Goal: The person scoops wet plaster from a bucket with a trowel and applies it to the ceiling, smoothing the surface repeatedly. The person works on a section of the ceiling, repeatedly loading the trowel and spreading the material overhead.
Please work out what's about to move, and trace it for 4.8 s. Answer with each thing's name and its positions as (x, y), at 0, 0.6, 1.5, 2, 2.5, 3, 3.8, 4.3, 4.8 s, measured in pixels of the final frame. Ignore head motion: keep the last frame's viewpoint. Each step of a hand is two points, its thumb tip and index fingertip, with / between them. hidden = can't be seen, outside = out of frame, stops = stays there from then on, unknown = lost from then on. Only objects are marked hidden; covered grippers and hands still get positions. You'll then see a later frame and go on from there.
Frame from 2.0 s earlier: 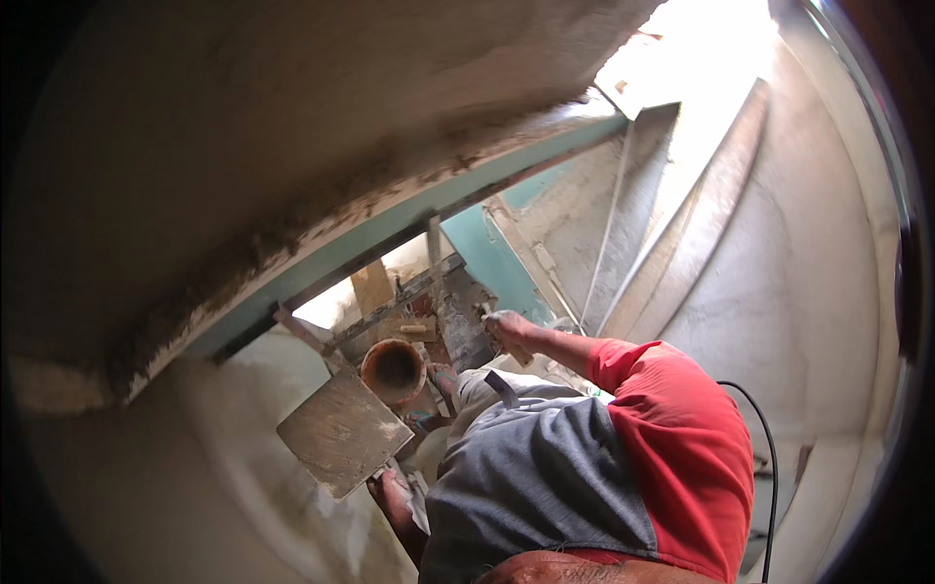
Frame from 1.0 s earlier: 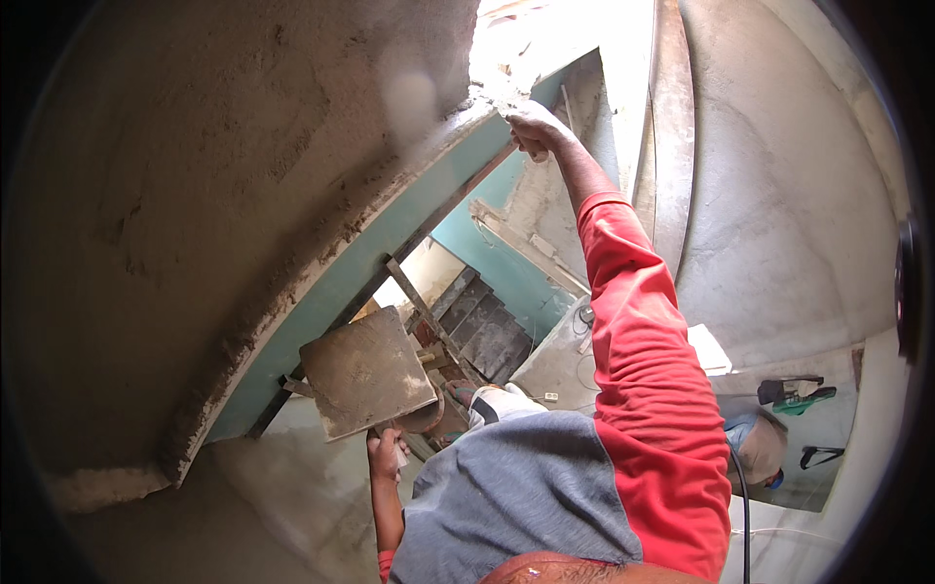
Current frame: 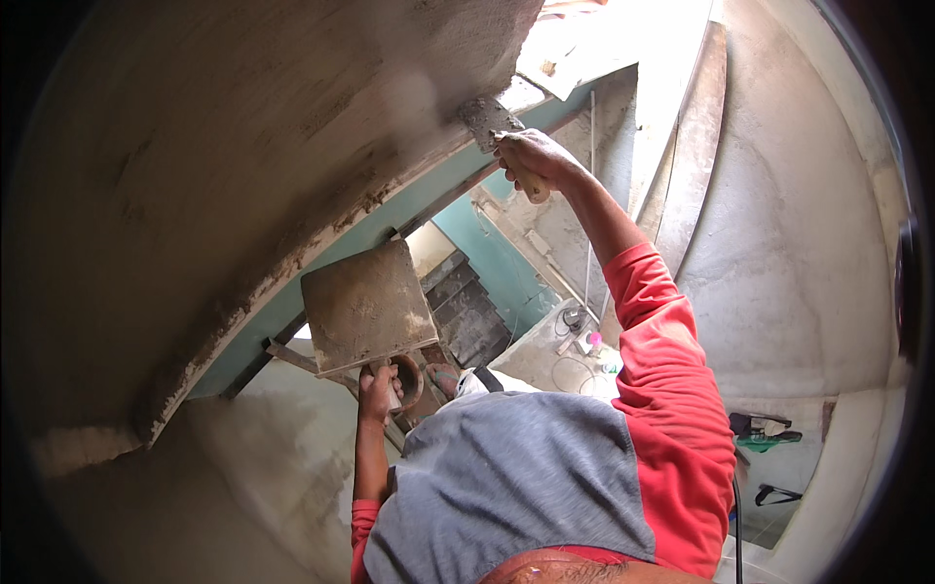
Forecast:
metal trowel with wooden handle: (497, 136) (425, 197) (385, 210) (322, 270) (310, 277) (276, 239) (243, 272) (235, 308) (208, 307)
square wooden plastering hawk: (368, 308) (365, 287) (343, 315) (315, 348) (299, 367) (297, 362) (280, 374) (271, 381) (263, 401)
left hand: (390, 368)/(393, 368) (393, 343)/(392, 340) (382, 367)/(380, 365) (362, 393)/(359, 393) (348, 406)/(348, 407) (345, 403)/(350, 405) (335, 408)/(339, 411) (325, 410)/(332, 413) (316, 429)/(324, 435)
right hand: (496, 140)/(498, 157) (432, 210)/(435, 230) (393, 222)/(396, 238) (322, 284)/(330, 301) (354, 311)/(342, 295) (313, 237)/(303, 215) (275, 271)/(263, 254) (273, 303)/(261, 290) (234, 304)/(235, 286)

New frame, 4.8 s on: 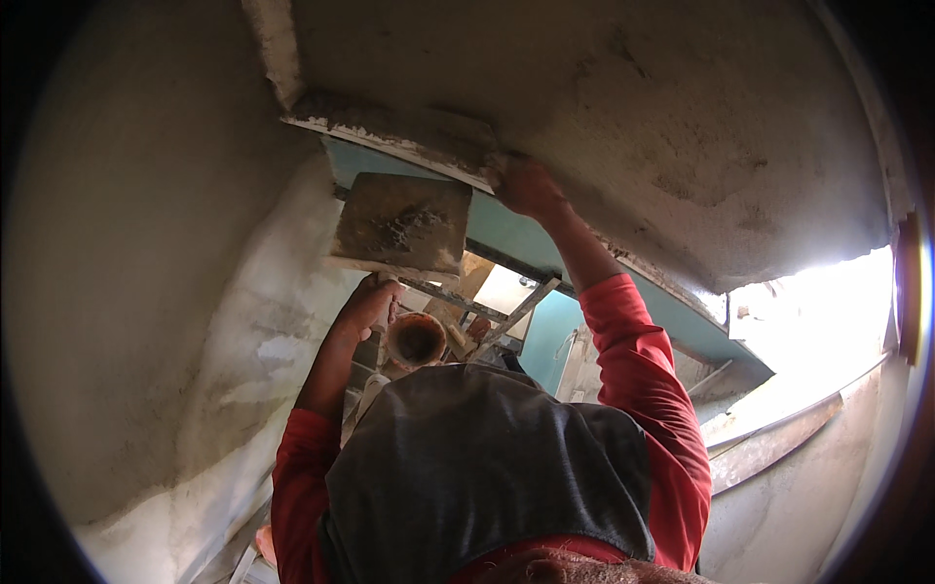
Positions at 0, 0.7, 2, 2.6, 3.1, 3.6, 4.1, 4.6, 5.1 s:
metal trowel with wooden handle: (470, 146) (437, 132) (388, 146) (374, 114) (356, 139) (354, 103) (360, 107) (360, 125) (374, 214)
square wooden plastering hawk: (402, 226) (370, 211) (336, 188) (320, 196) (313, 185) (308, 183) (306, 183) (309, 184) (325, 233)
left hand: (399, 287)/(396, 297) (365, 268)/(362, 277) (331, 242)/(327, 251) (314, 253)/(312, 257) (305, 250)/(304, 243) (302, 248)/(301, 245) (298, 244)/(297, 243) (300, 245)/(299, 244) (320, 307)/(324, 299)
right hand: (488, 170)/(496, 165) (455, 154)/(461, 144) (415, 170)/(418, 158) (391, 128)/(402, 119) (380, 151)/(388, 138) (366, 119)/(381, 116) (377, 125)/(386, 114) (395, 143)/(393, 126) (404, 237)/(402, 222)

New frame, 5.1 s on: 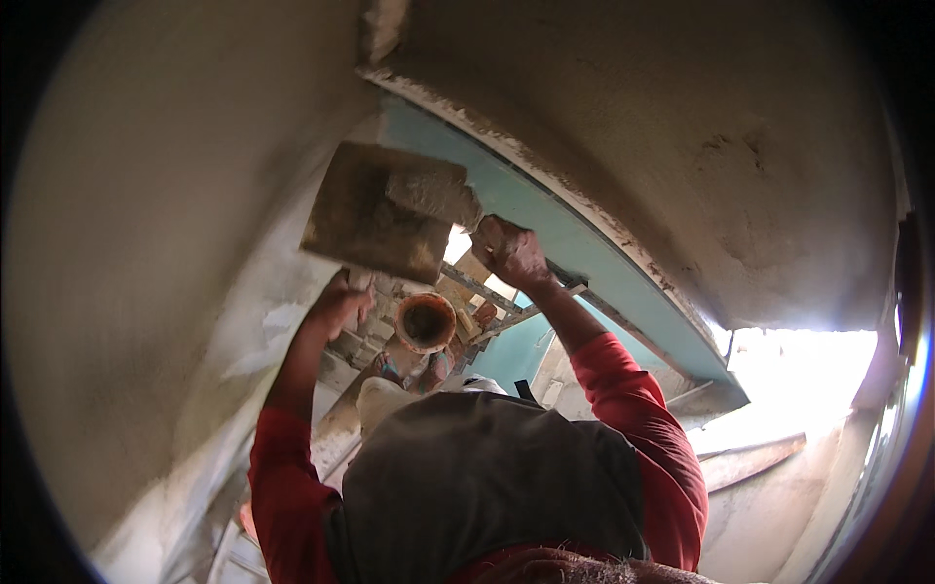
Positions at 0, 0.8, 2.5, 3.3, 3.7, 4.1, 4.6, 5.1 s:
metal trowel with wooden handle: (450, 203) (498, 333) (443, 333) (463, 328) (471, 326) (470, 341) (505, 387) (508, 400)
square wooden plastering hawk: (383, 212) (351, 291) (411, 362) (433, 348) (424, 339) (423, 351) (451, 355) (467, 345)
left hand: (369, 296)/(372, 286) (359, 376)/(358, 369) (394, 395)/(390, 394) (434, 388)/(425, 382) (435, 380)/(426, 372) (426, 393)/(417, 394) (461, 411)/(449, 406) (470, 394)/(460, 389)
right hand: (479, 235)/(482, 219) (499, 359)/(505, 349) (446, 355)/(447, 355) (465, 351)/(470, 349) (474, 351)/(478, 344) (473, 381)/(463, 373) (498, 383)/(486, 394) (499, 394)/(491, 395)

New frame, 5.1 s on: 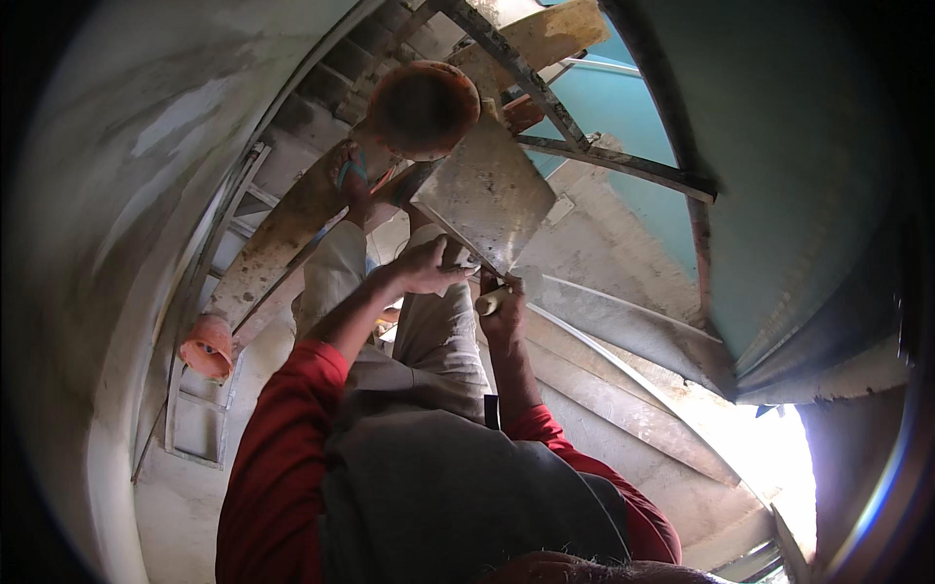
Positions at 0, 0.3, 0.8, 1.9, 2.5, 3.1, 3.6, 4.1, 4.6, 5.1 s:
metal trowel with wooden handle: (517, 288) (531, 289) (528, 279) (515, 173) (546, 215) (466, 213) (504, 263) (543, 250) (660, 424) (637, 396)
square wooden plastering hawk: (485, 193) (511, 199) (502, 190) (453, 119) (511, 191) stops
orange plaster bucket: (422, 111) (422, 111) (420, 107) (315, 177) (356, 174) (439, 265) (484, 279) (540, 282) (560, 278) (623, 287)
left hand: (464, 274)/(451, 248) (392, 172)/(387, 172) (392, 141)/(392, 139) (286, 246)/(287, 229) (321, 244)/(320, 234) (340, 291)/(342, 251) (361, 303)/(357, 235) (364, 303)/(375, 267) (378, 345)/(401, 273) (456, 345)/(467, 309)
right hand: (507, 275)/(495, 269) (524, 287)/(520, 280) (522, 280)/(518, 273) (483, 161)/(487, 164) (522, 238)/(517, 233) (446, 281)/(448, 274) (524, 345)/(530, 304) (490, 363)/(494, 323) (585, 453)/(611, 430) (594, 439)/(584, 396)

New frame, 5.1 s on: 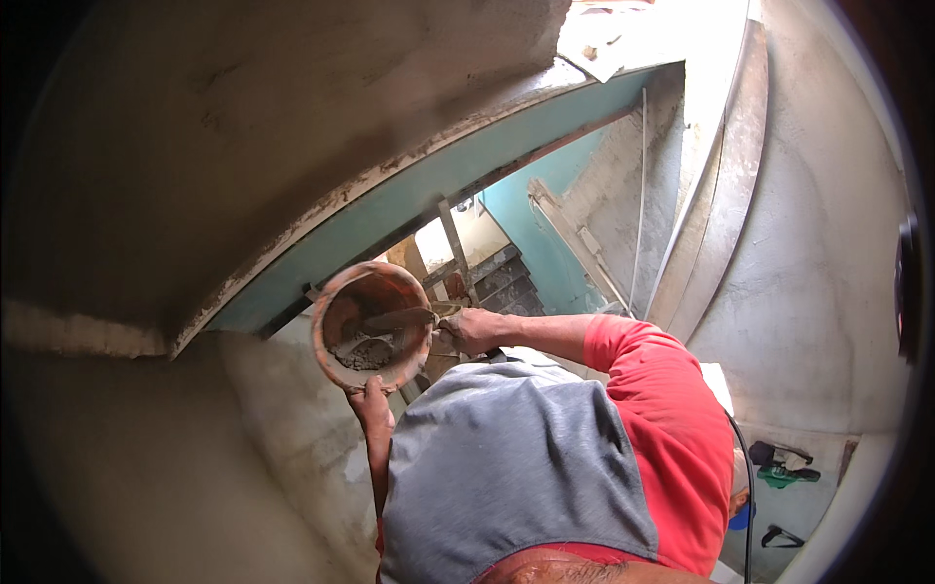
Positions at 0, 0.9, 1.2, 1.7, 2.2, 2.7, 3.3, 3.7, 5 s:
metal trowel with wooden handle: (411, 318) (433, 309) (411, 319) (396, 318) (427, 215) (457, 53) (444, 24) outside (458, 38)
orange plaster bucket: (373, 327) (381, 317) (389, 314) (398, 319) (369, 339) (355, 390) (353, 385) (359, 375) (350, 402)
left hand: (374, 377)/(370, 371) (381, 366)/(387, 369) (388, 367)/(389, 368) (396, 367)/(397, 374) (386, 387)/(373, 382) (396, 421)/(374, 427) (389, 415)/(376, 422) (397, 415)/(379, 415) (380, 434)/(377, 442)
right hand: (433, 337)/(438, 334) (467, 307)/(457, 297) (444, 315)/(432, 306) (427, 323)/(424, 307) (465, 226)/(462, 209) (492, 77)/(499, 71) (489, 24)/(499, 21) outside (490, 48)/(492, 46)

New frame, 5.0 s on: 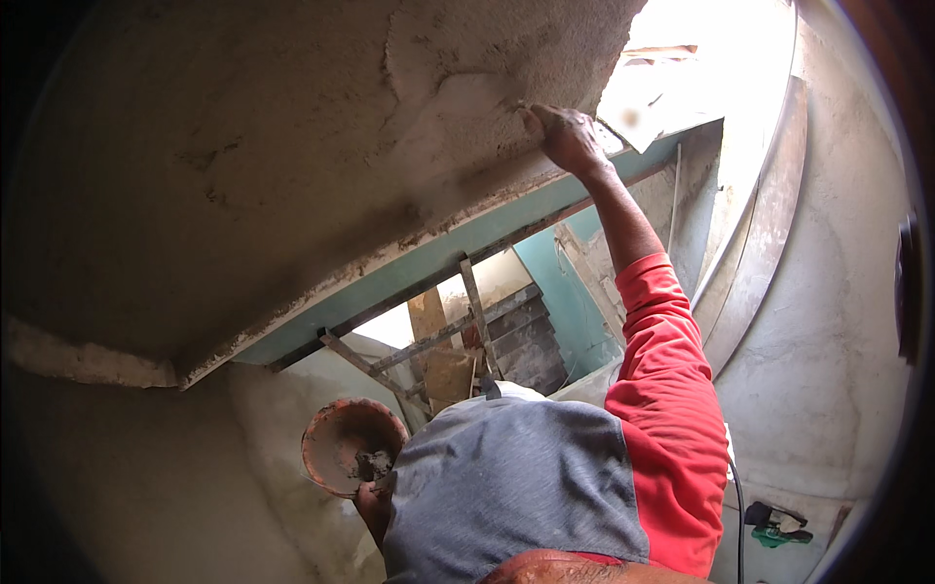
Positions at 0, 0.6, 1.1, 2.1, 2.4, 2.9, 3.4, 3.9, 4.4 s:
metal trowel with wooden handle: (492, 99) (535, 75) (383, 386) (378, 387) (410, 256) (402, 145) (427, 104) (492, 17) (388, 125)
orange plaster bucket: (355, 448) (353, 438) (355, 398) (375, 399) (364, 413) (365, 437) (361, 444) (360, 438) (358, 449)
left hand: (381, 484)/(378, 487) (390, 477)/(372, 477) (366, 444)/(365, 443) (382, 446)/(385, 448) (375, 457)/(369, 447) (383, 479)/(372, 470) (397, 481)/(378, 483) (394, 474)/(377, 474) (390, 484)/(377, 487)
right hand: (526, 116)/(528, 110) (546, 94)/(543, 95) (425, 378)/(407, 370) (418, 397)/(410, 376) (450, 286)/(452, 268) (453, 174)/(450, 162) (481, 126)/(476, 114) (514, 63)/(506, 79) (430, 134)/(441, 122)

